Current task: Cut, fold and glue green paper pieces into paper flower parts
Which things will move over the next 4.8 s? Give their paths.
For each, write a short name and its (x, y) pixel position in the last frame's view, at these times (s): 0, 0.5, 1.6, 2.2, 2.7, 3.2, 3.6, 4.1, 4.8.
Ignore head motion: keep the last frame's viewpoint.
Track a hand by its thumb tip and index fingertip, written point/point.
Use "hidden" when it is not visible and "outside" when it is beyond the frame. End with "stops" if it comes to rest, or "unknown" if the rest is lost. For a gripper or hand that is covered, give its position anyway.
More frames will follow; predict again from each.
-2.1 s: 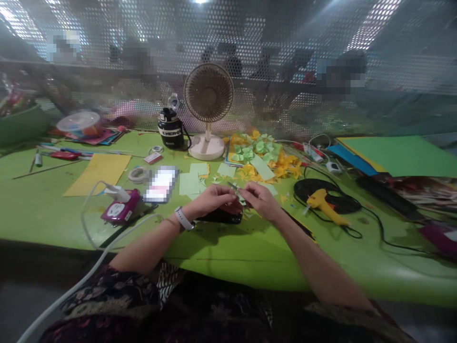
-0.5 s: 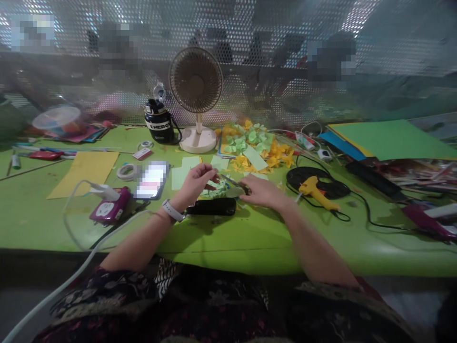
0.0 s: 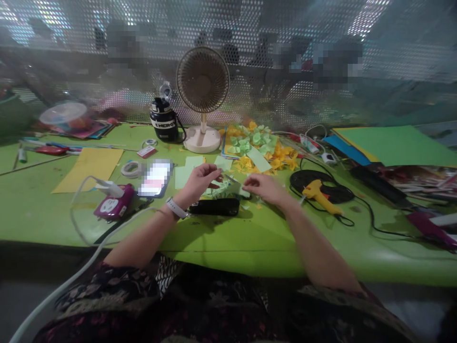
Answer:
black-handled scissors: (240, 189) (240, 189) (242, 180) (235, 183) stops
small folded green paper piece: (222, 174) (224, 173) (222, 169) (224, 170) (225, 171) (224, 170) (223, 167) (220, 165) (223, 168)
left hand: (227, 169)/(218, 172) (228, 173)/(222, 175) (223, 163)/(218, 168) (222, 164)/(218, 169) (223, 164)/(218, 170) (222, 164)/(217, 169) (222, 163)/(217, 169) (220, 161)/(216, 167) (223, 166)/(220, 171)
right hand: (243, 188)/(244, 187) (252, 181)/(252, 179) (240, 186)/(244, 183) (230, 195)/(238, 190) (229, 193)/(239, 190) stops

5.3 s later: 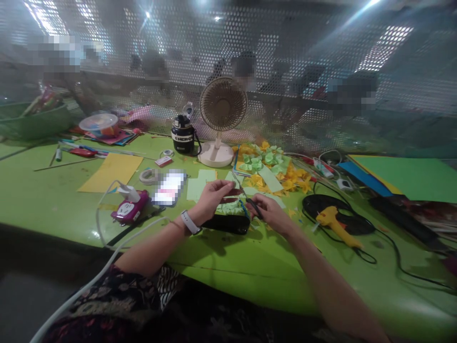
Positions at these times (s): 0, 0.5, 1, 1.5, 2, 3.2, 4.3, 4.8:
black-handled scissors: (247, 199) (248, 199) (248, 200) (249, 200) (249, 200) (260, 201) (253, 212) (253, 212)
small folded green paper piece: (236, 185) (234, 184) (236, 186) (236, 185) (235, 185) (235, 186) (236, 187) (246, 190)
left hand: (238, 182)/(233, 187) (236, 181)/(231, 186) (238, 184)/(233, 187) (237, 183)/(232, 187) (237, 182)/(231, 186) (233, 185)/(228, 182) (236, 186)/(228, 185) (240, 192)/(233, 190)
right hand: (242, 205)/(252, 209) (243, 206)/(252, 210) (243, 206)/(253, 209) (244, 206)/(253, 210) (243, 205)/(253, 210) (260, 205)/(266, 207) (255, 192)/(256, 188) (254, 192)/(256, 192)

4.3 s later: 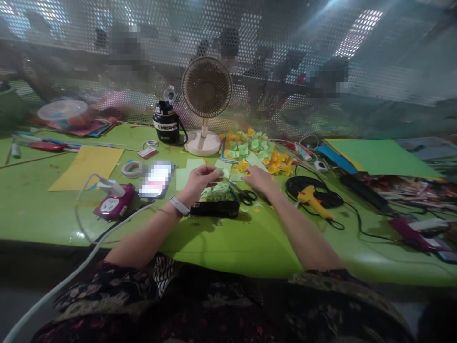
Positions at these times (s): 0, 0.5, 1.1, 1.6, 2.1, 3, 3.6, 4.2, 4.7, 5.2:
small folded green paper piece: (225, 173) (235, 175) (234, 180) (234, 177) (233, 178) (234, 178) (234, 178) (234, 178) (235, 180) (237, 184)
left hand: (225, 172)/(217, 172) (230, 177)/(223, 176) (231, 179)/(225, 180) (232, 176)/(226, 170) (232, 178)/(227, 172) (232, 178)/(226, 178) (232, 178)/(225, 178) (233, 181)/(227, 179) (234, 183)/(229, 181) (235, 186)/(228, 182)
right hand: (243, 178)/(244, 173) (242, 177)/(244, 177) (234, 180)/(238, 181) (233, 181)/(239, 176) (235, 178)/(239, 174) (237, 177)/(239, 173) (238, 177)/(240, 172) (237, 179)/(238, 173) (234, 182)/(236, 181) (238, 185)/(242, 185)

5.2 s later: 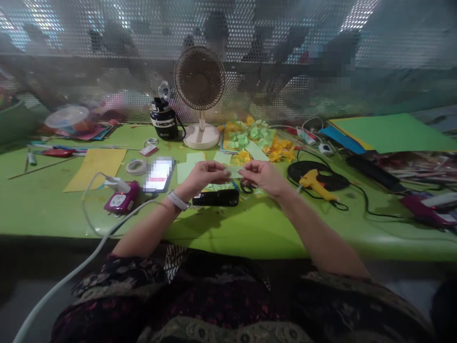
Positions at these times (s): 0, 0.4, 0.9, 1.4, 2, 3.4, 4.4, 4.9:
small folded green paper piece: (234, 172) (236, 206) (233, 202) (231, 200) (236, 197) stops
left hand: (232, 174)/(226, 172) (212, 184)/(212, 182) (215, 201)/(217, 192) (225, 185)/(223, 185) (235, 177)/(234, 169) (232, 179)/(232, 170) stops
right hand: (235, 173)/(240, 174) (239, 204)/(246, 204) (237, 202)/(242, 202) (234, 200)/(239, 195) (234, 199)/(237, 193) (239, 199)/(237, 193) stops

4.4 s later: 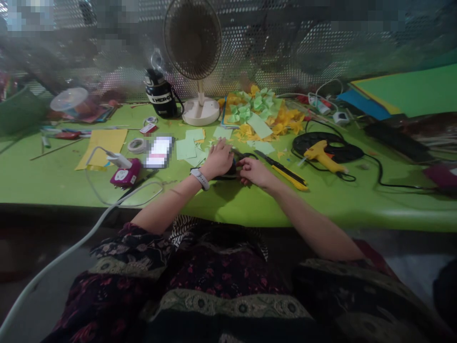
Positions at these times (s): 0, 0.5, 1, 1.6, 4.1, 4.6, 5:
left hand: (231, 154)/(232, 147) (232, 154)/(232, 148) (232, 154)/(233, 148) (232, 154)/(233, 151) (248, 143)/(249, 141) (233, 162)/(232, 156) (234, 173)/(234, 164)
right hand: (238, 175)/(236, 168) (238, 175)/(236, 168) (239, 174)/(236, 167) (238, 175)/(236, 167) (200, 155)/(200, 148) (236, 168)/(237, 166) (236, 174)/(234, 167)

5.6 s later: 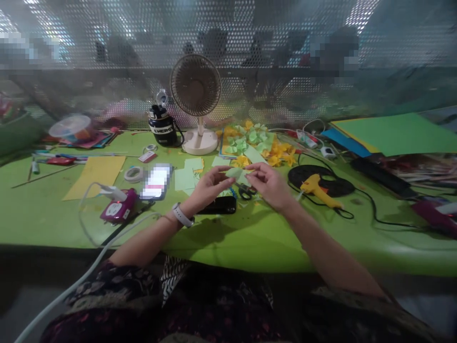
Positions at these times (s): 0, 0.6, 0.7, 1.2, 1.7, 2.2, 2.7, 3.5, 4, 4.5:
small folded green paper piece: (235, 173) (231, 178) (231, 178) (232, 179) (234, 186) (232, 183) (231, 186) (233, 183) stops
left hand: (234, 180)/(232, 170) (229, 179)/(228, 172) (229, 180)/(228, 173) (229, 181)/(229, 173) (233, 185)/(233, 176) (232, 183)/(231, 174) (236, 192)/(235, 177) (235, 192)/(233, 171) (234, 189)/(232, 173) (227, 186)/(231, 176)
right hand: (244, 177)/(244, 171) (238, 179)/(237, 177) (238, 180)/(238, 178) (237, 182)/(237, 181) (236, 193)/(233, 184) (237, 187)/(233, 188) (233, 191)/(235, 188) (235, 184)/(234, 179) (239, 183)/(238, 174) (238, 184)/(238, 173)

